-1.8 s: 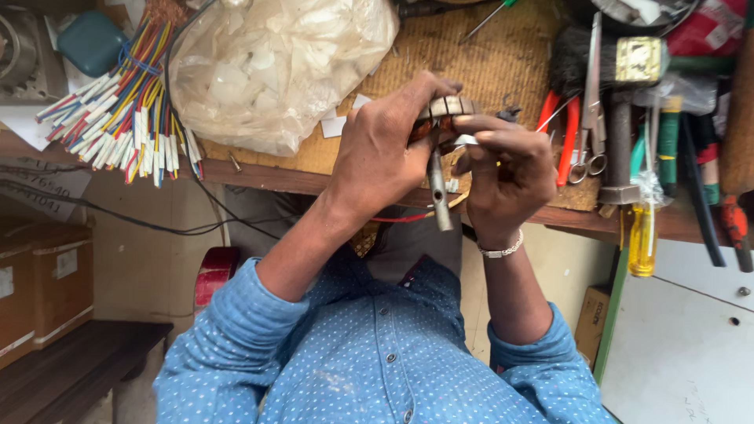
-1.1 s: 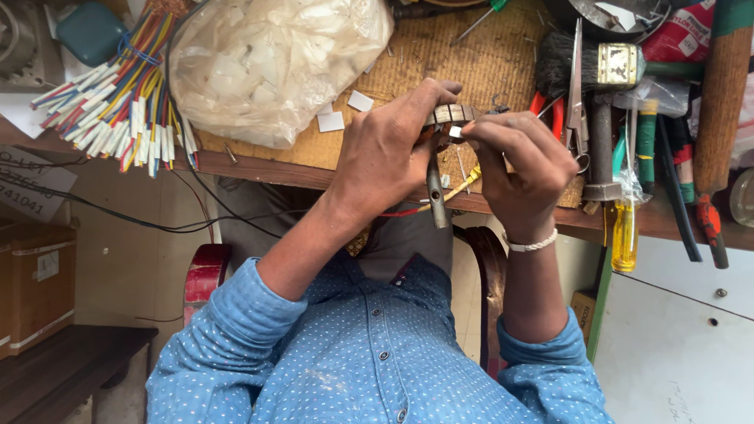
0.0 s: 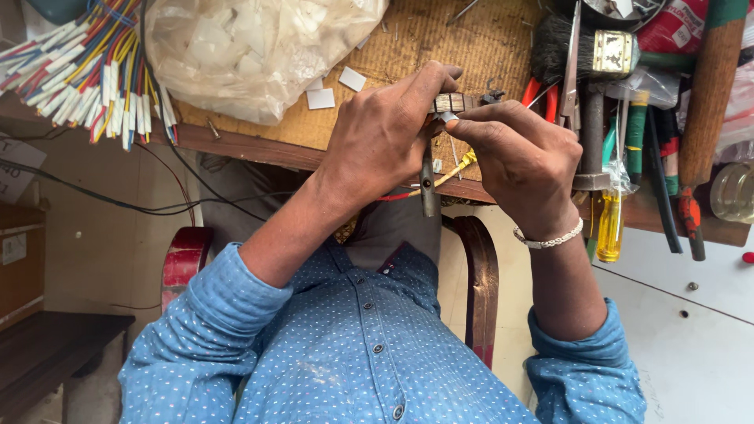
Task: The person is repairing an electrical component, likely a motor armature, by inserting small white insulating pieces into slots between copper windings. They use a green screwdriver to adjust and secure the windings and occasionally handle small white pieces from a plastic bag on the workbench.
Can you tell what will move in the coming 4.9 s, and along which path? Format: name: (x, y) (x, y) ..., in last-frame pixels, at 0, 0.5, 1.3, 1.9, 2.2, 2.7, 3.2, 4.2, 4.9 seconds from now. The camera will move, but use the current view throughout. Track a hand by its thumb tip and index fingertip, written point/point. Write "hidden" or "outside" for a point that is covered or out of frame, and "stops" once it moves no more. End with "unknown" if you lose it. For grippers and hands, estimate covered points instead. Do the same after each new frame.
motor armature with copper windings and shaft: (436, 114) (434, 114) (438, 119) (440, 129) (442, 132) (429, 151) (423, 156) (418, 163) (414, 159)
left hand: (430, 114)/(450, 74) (433, 119)/(450, 77) (430, 121)/(448, 80) (440, 135)/(450, 98) (445, 138)/(461, 103) (422, 168)/(449, 131) (429, 187)/(431, 142) (415, 191)/(426, 151) (432, 192)/(427, 155)
right hand: (462, 126)/(455, 120) (476, 134)/(455, 127) (448, 131)/(464, 121) (450, 132)/(462, 138) (450, 138)/(463, 148) (446, 172)/(469, 110) (432, 178)/(447, 136) (430, 187)/(444, 144) (423, 189)/(438, 146)

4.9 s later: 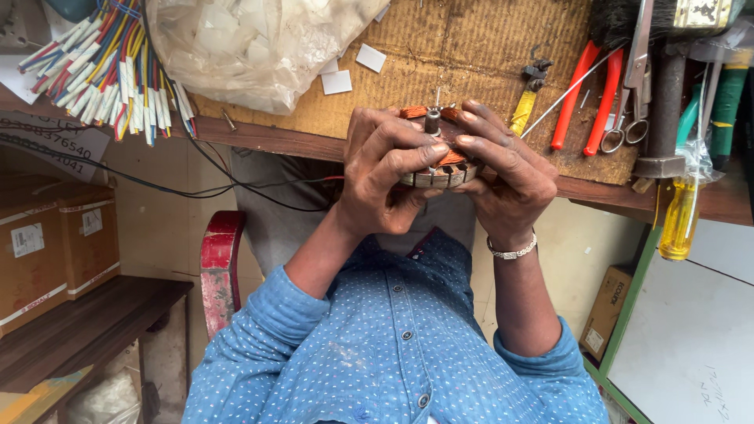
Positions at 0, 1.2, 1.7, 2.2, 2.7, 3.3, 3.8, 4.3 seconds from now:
motor armature with copper windings and shaft: (432, 153) (449, 120) (458, 118) (452, 115) (448, 112) (450, 108) (447, 118) (452, 112)
green-handled screwdriver: outside outside outside outside outside outside outside (528, 16)
left hand: (452, 190)/(445, 150) (454, 152)/(455, 129) (448, 157)/(441, 120) (441, 151)/(430, 120) (445, 158)/(426, 117) (449, 152)/(439, 120) (456, 158)/(440, 122) (457, 154)/(444, 120)
right hand: (443, 186)/(463, 135) (467, 155)/(478, 98) (593, 129)/(582, 101) (609, 127)/(591, 122) (611, 134)/(592, 130) (632, 131)/(611, 132) (707, 77)/(683, 79) outside

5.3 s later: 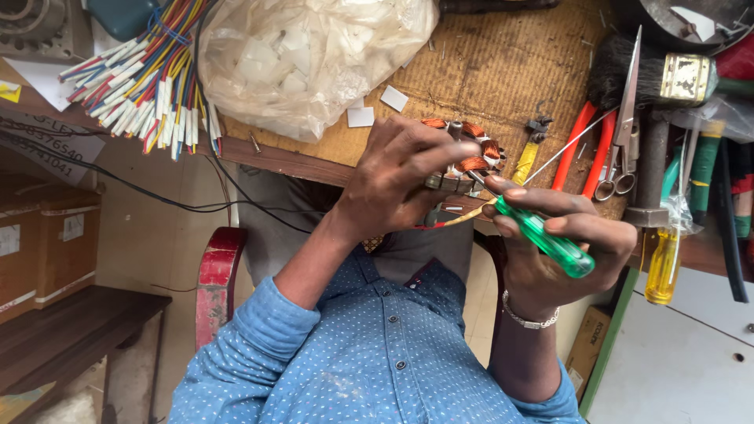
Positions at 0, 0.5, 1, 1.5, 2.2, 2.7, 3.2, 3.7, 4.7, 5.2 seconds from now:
motor armature with copper windings and shaft: (450, 158) (449, 161) (450, 160) (458, 160) (465, 152) (458, 153) (456, 150) (463, 158) (473, 153) (499, 153)
green-handled screwdriver: (518, 216) (539, 198) (543, 182) (538, 189) (544, 205) (604, 227) (630, 229) (637, 237) (553, 88) (553, 88)
left hand: (451, 189)/(466, 154) (451, 187)/(475, 158) (447, 185)/(474, 162) (443, 189)/(469, 157) (455, 195)/(465, 157) (444, 186)/(470, 153) (450, 184)/(455, 158) (455, 194)/(466, 143) (471, 151)/(524, 111) (486, 143)/(560, 117)
right hand: (501, 214)/(568, 214) (521, 192)/(552, 179) (544, 182)/(558, 163) (533, 194)/(543, 182) (539, 208)/(555, 195) (609, 241)/(626, 222) (636, 248)/(648, 222) (643, 246)/(657, 227) (578, 143)/(582, 140) (485, 184)/(507, 156)

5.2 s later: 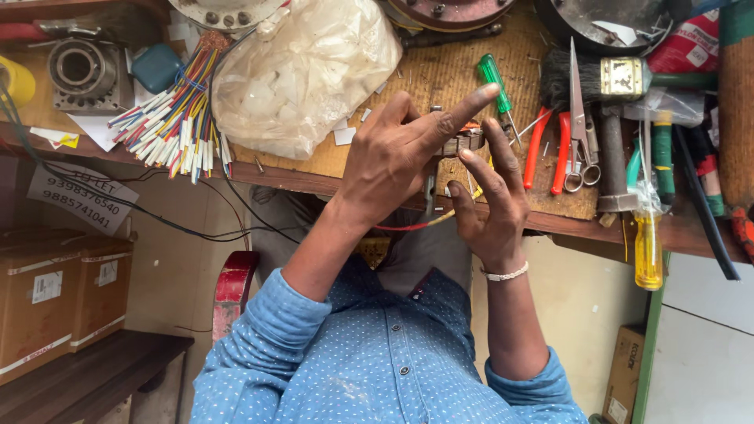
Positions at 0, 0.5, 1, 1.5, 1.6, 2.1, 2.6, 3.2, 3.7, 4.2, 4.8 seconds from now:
motor armature with copper windings and shaft: (445, 141) (430, 142) (442, 144) (444, 141) (444, 141) (423, 141) stops
small white insulating piece: hidden hidden hidden hidden hidden hidden hidden (270, 84) (263, 95) (385, 209) (407, 213)
left hand: (442, 141)/(475, 100) (428, 163)/(432, 98) (438, 151)/(453, 115) (440, 150)/(459, 135) (449, 146)/(467, 128) (276, 94)/(259, 82) (295, 105)/(276, 82) (264, 85)/(260, 74) (253, 95)/(263, 89) (377, 220)/(376, 203) (398, 220)/(397, 216)
right hand: (451, 178)/(462, 150) (466, 180)/(449, 164) (469, 175)/(459, 162) (473, 168)/(461, 171) (475, 167)/(469, 163) (487, 170)/(478, 147) (501, 165)/(492, 150) (501, 159)/(489, 154) (503, 181)/(494, 178) (391, 208)/(395, 193) (413, 216)/(422, 208)

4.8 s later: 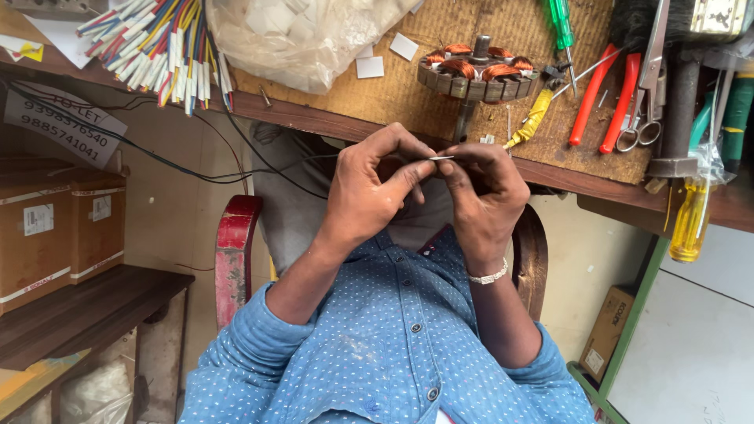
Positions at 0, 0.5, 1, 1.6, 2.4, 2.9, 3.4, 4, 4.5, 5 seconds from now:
small white insulating piece: (439, 158) (437, 172) (441, 189) (442, 180) (442, 197) (438, 194) (440, 175) (439, 171) (458, 186) (442, 187)
left hand: (431, 165)/(429, 160) (432, 179)/(431, 170) (438, 189)/(437, 183) (440, 193)/(436, 169) (436, 206)/(433, 188) (436, 197)/(419, 189) (437, 178)/(436, 163) (432, 172)/(430, 172) (452, 207)/(463, 169) (440, 189)/(443, 183)
right hand: (445, 162)/(456, 153) (446, 175)/(459, 167) (443, 189)/(455, 181) (458, 182)/(454, 172) (442, 196)/(452, 193) (441, 192)/(452, 180) (444, 173)/(446, 166) (442, 171)/(455, 161) (471, 182)/(471, 174) (454, 186)/(452, 182)

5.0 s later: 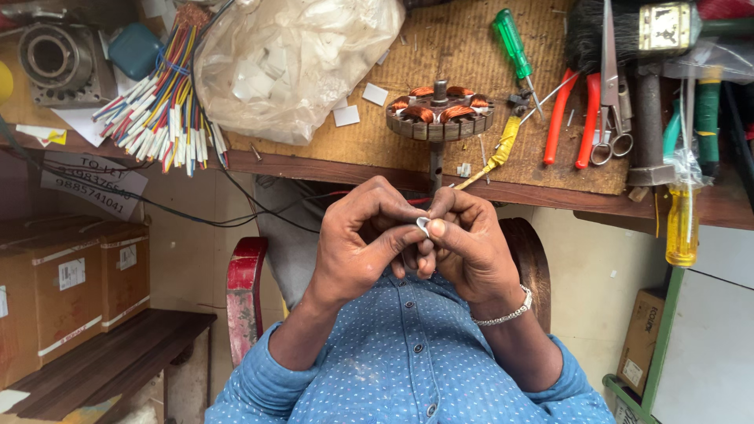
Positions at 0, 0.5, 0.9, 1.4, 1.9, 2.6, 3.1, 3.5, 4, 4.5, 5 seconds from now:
motor armature with copper windings and shaft: (439, 114) (439, 114) (439, 114) (447, 98) (436, 101) (445, 146) (441, 137) stops
small white insulating piece: (423, 225) (416, 235) (477, 222) (524, 124) (465, 140) (466, 197) (477, 148) (469, 151) (460, 140) (458, 139) (453, 140)
left hand: (418, 229)/(421, 222) (411, 231)/(405, 231) (436, 225)/(415, 165) (454, 114)/(460, 25) (443, 114)/(447, 46) (431, 140)/(448, 100) (437, 138)/(452, 99) (435, 135)/(451, 99) (437, 128)/(455, 101) (439, 138)/(456, 102) (442, 138)/(454, 98)
right hand: (435, 223)/(435, 218) (425, 229)/(427, 228) (483, 214)/(481, 207) (533, 125)/(550, 110) (473, 130)/(480, 131) (464, 190)/(486, 185) (476, 143)/(500, 144) (460, 146)/(478, 141) (476, 143)/(473, 129) (457, 155)/(457, 130) (462, 159)/(448, 135)

